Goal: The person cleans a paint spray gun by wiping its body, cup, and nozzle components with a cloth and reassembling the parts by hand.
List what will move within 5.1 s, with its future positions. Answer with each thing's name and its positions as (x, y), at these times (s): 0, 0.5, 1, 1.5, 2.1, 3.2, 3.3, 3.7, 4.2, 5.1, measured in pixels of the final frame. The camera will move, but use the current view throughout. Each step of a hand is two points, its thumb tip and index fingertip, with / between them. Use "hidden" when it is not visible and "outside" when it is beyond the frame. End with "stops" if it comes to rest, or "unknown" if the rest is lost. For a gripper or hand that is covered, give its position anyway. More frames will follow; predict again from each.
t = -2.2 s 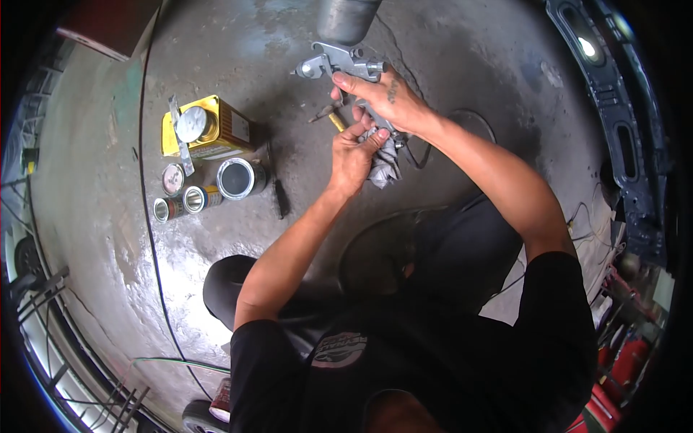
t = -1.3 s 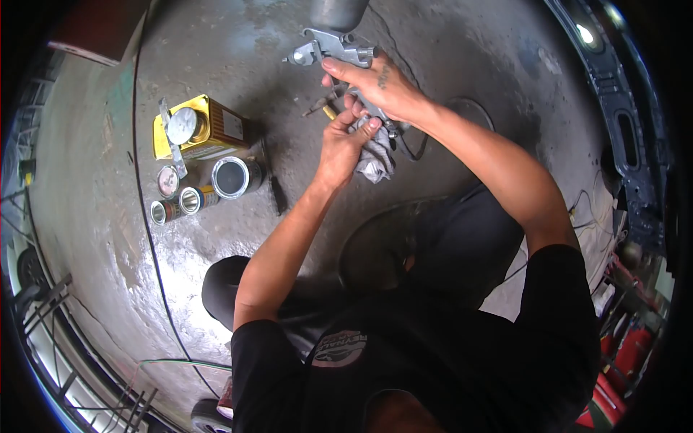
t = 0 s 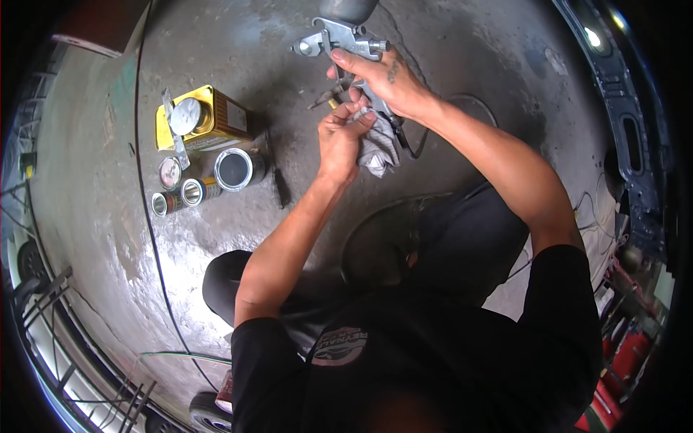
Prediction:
silver paint spray gun: (345, 39) (361, 28) (364, 36) (337, 58) (336, 77) (339, 82) (338, 83) (340, 83) (339, 83) (334, 95)
grey cloth: (378, 147) (356, 114) (363, 89) (290, 83) (302, 102) (306, 105) (307, 105) stops
small metal nozzle air cap: (300, 48) (318, 32) (324, 39) (303, 71) hidden hidden hidden hidden hidden hidden
left hand: (373, 115)/(369, 104) (327, 86)/(330, 92) (387, 121)/(385, 98) (264, 74)/(269, 68) (296, 81)/(295, 83) (301, 86)/(298, 87) (300, 87)/(297, 87) (300, 87)/(299, 89) (301, 88)/(299, 89) (307, 91)/(303, 90)
right hand: (334, 55)/(331, 65) (348, 38)/(342, 55) (354, 43)/(344, 62) (333, 76)/(335, 88) (333, 97)/(349, 112) (336, 102)/(351, 115) (336, 102)/(351, 115) (337, 102)/(350, 115) (337, 102)/(350, 116) (338, 115)/(341, 105)

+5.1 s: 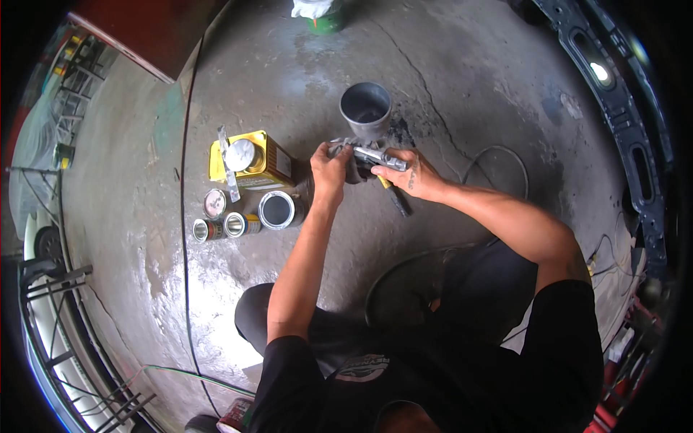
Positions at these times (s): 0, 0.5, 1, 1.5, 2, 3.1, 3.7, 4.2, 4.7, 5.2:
silver paint spray gun: (372, 153) (373, 156) (374, 153) (374, 154) (375, 153) (378, 151) (378, 150) (379, 151) (390, 139) (510, 73)
grey cloth: (352, 162) (353, 162) (353, 166) (354, 168) (355, 169) (355, 165) (355, 166) (356, 167) (360, 154) (378, 160)
left hand: (349, 147)/(345, 146) (348, 145)/(344, 143) (347, 142)/(340, 144) (348, 146)/(339, 146) (348, 145)/(338, 147) (350, 143)/(339, 146) (350, 144)/(341, 145) (351, 144)/(336, 144) (353, 134)/(348, 139) (373, 138)/(369, 138)
right hand: (375, 171)/(377, 162) (376, 174)/(376, 161) (375, 171)/(379, 165) (376, 171)/(381, 169) (375, 171)/(377, 167) (377, 168)/(377, 163) (376, 169)/(375, 163) (377, 168)/(377, 163) (386, 156)/(383, 147) (489, 70)/(490, 76)

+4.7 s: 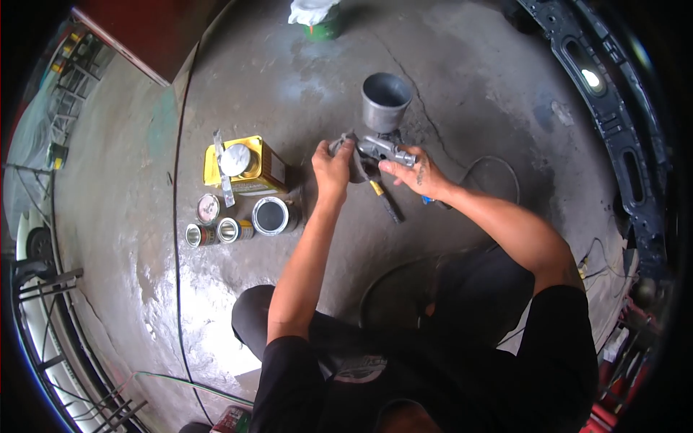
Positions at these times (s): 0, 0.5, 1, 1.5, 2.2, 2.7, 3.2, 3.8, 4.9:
silver paint spray gun: (386, 146) (503, 82) (493, 79) (483, 79) (487, 81) (490, 86) (490, 88) (484, 88) (484, 80)
grey cloth: (355, 160) (373, 166) (386, 175) (469, 179) (466, 159) hidden hidden (453, 99) (422, 112)
small metal nozzle air cap: hidden (477, 64) (468, 65) (458, 70) (466, 70) hidden hidden (462, 78) (460, 71)
left hand: (348, 141)/(343, 145) (368, 145)/(364, 145) (391, 156)/(395, 162) (477, 147)/(485, 152) (471, 135)/(469, 127) (491, 84)/(496, 76) (489, 82)/(499, 78) (428, 76)/(446, 71) (408, 95)/(416, 93)
right hand: (382, 163)/(378, 153) (483, 79)/(483, 84) (475, 79)/(475, 88) (464, 83)/(464, 87) (472, 85)/(471, 90) (478, 97)/(475, 90) (480, 98)/(476, 91) (470, 97)/(467, 98) (468, 87)/(465, 89)

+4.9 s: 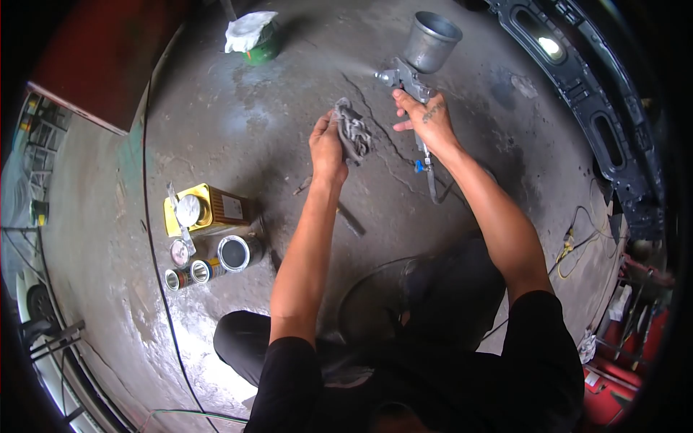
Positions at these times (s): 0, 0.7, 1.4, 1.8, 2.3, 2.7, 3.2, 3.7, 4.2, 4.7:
silver paint spray gun: (413, 80) (409, 87) (392, 111) (338, 148) (292, 190) (277, 197) (278, 192) (298, 184) (301, 184) (274, 197)
grey cloth: (352, 130) (409, 185) (356, 206) (266, 229) (185, 250) (184, 252) (191, 241) (188, 190) (193, 189) (192, 239)
yellow rectangular tin: (206, 211) (206, 211) (206, 211) (206, 211) (203, 215) (207, 211) (215, 205) (229, 195) (232, 192) (211, 206)
round silver cup lid: (188, 210) (188, 210) (188, 210) (188, 210) (188, 210) (193, 207) (206, 199) (237, 183) (243, 184) (207, 199)
small metal nozzle air cap: (384, 77) (391, 72) (372, 103) (320, 150) (281, 195) (271, 201) (272, 195) (293, 189) (296, 188) (267, 201)
left hand: (335, 115)/(343, 111) (416, 157)/(423, 153) (353, 175)/(358, 175) (210, 203)/(196, 187) (193, 233)/(182, 187) (193, 232)/(194, 184) (199, 222)/(210, 176) (220, 205)/(244, 164) (224, 202)/(248, 164) (200, 223)/(210, 177)
right hand: (394, 93)/(393, 95) (395, 103)/(403, 99) (377, 124)/(383, 120) (338, 167)/(337, 146) (303, 207)/(291, 188) (288, 210)/(279, 193) (288, 202)/(279, 185) (309, 197)/(300, 181) (312, 196)/(305, 180) (283, 209)/(272, 193)

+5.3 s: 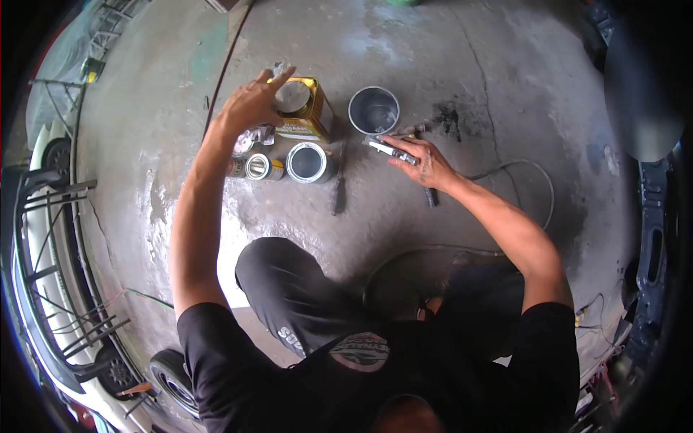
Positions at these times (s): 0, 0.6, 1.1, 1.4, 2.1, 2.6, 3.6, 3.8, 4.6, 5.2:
silver paint spray gun: (390, 146) (423, 125) (438, 119) (427, 131) (440, 125) (446, 127) (438, 129) (434, 133) (422, 149) (410, 166)
grey cloth: (253, 137) (278, 82) (268, 89) stops
small metal nozzle air cap: (371, 143) (394, 126) (406, 125) (390, 130) (397, 127) (400, 128) (401, 135) (397, 140) (357, 101) hidden
left hand: (276, 116)/(292, 70) (286, 79)/(265, 66) (384, 107)/(396, 116) (371, 96)/(393, 123) (394, 113)/(408, 123) (407, 122)/(411, 114) (395, 126)/(408, 130) (398, 124)/(409, 142) (367, 100)/(357, 91) (381, 147)/(389, 136)
right hand: (391, 161)/(383, 137) (423, 148)/(419, 135) (435, 140)/(429, 150) (423, 156)/(413, 135) (445, 145)/(432, 131) (450, 150)/(434, 125) (443, 153)/(428, 133) (440, 154)/(425, 134) (425, 170)/(413, 143) (413, 182)/(401, 158)

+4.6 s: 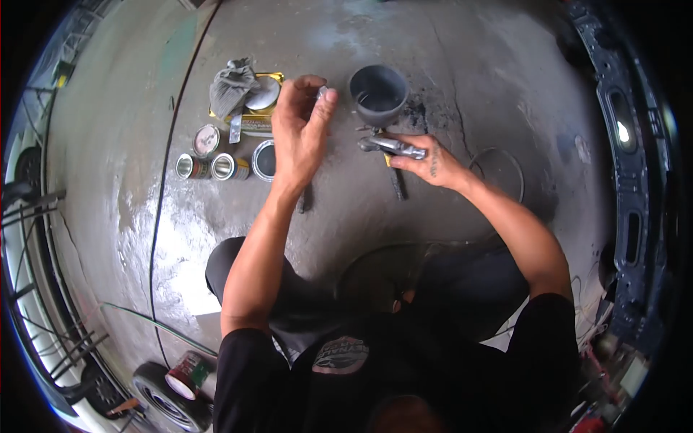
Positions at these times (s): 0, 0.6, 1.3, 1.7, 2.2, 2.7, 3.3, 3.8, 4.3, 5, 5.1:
silver paint spray gun: (390, 142) (377, 159) (370, 158) (366, 153) (361, 146) (363, 146) (362, 140) (357, 134) (353, 148) (363, 125) (361, 129)
grey cloth: (233, 88) (233, 88) (233, 88) (233, 88) (233, 88) (233, 88) (233, 88) (281, 52) (322, 73) (314, 84) (322, 109)
round silver cup lid: (262, 92) (262, 92) (262, 92) (268, 93) (339, 98) (343, 95) (335, 92) (328, 85) (335, 74) (347, 55) (345, 58)
left hand: (334, 93)/(323, 84) (348, 141)/(356, 129) (254, 106)/(266, 74) (265, 109)/(275, 76) (341, 122)/(341, 79) (347, 118)/(352, 81) (269, 77)/(248, 45) (293, 84)/(290, 65) (324, 80)/(313, 71) (314, 92)/(324, 85) (314, 90)/(339, 87)
right hand: (393, 162)/(380, 136) (381, 175)/(368, 151) (374, 178)/(362, 155) (372, 172)/(361, 151) (365, 162)/(356, 139) (365, 162)/(356, 141) (365, 158)/(360, 137) (359, 151)/(352, 129) (357, 165)/(352, 145) (363, 149)/(355, 127) (368, 155)/(359, 135)

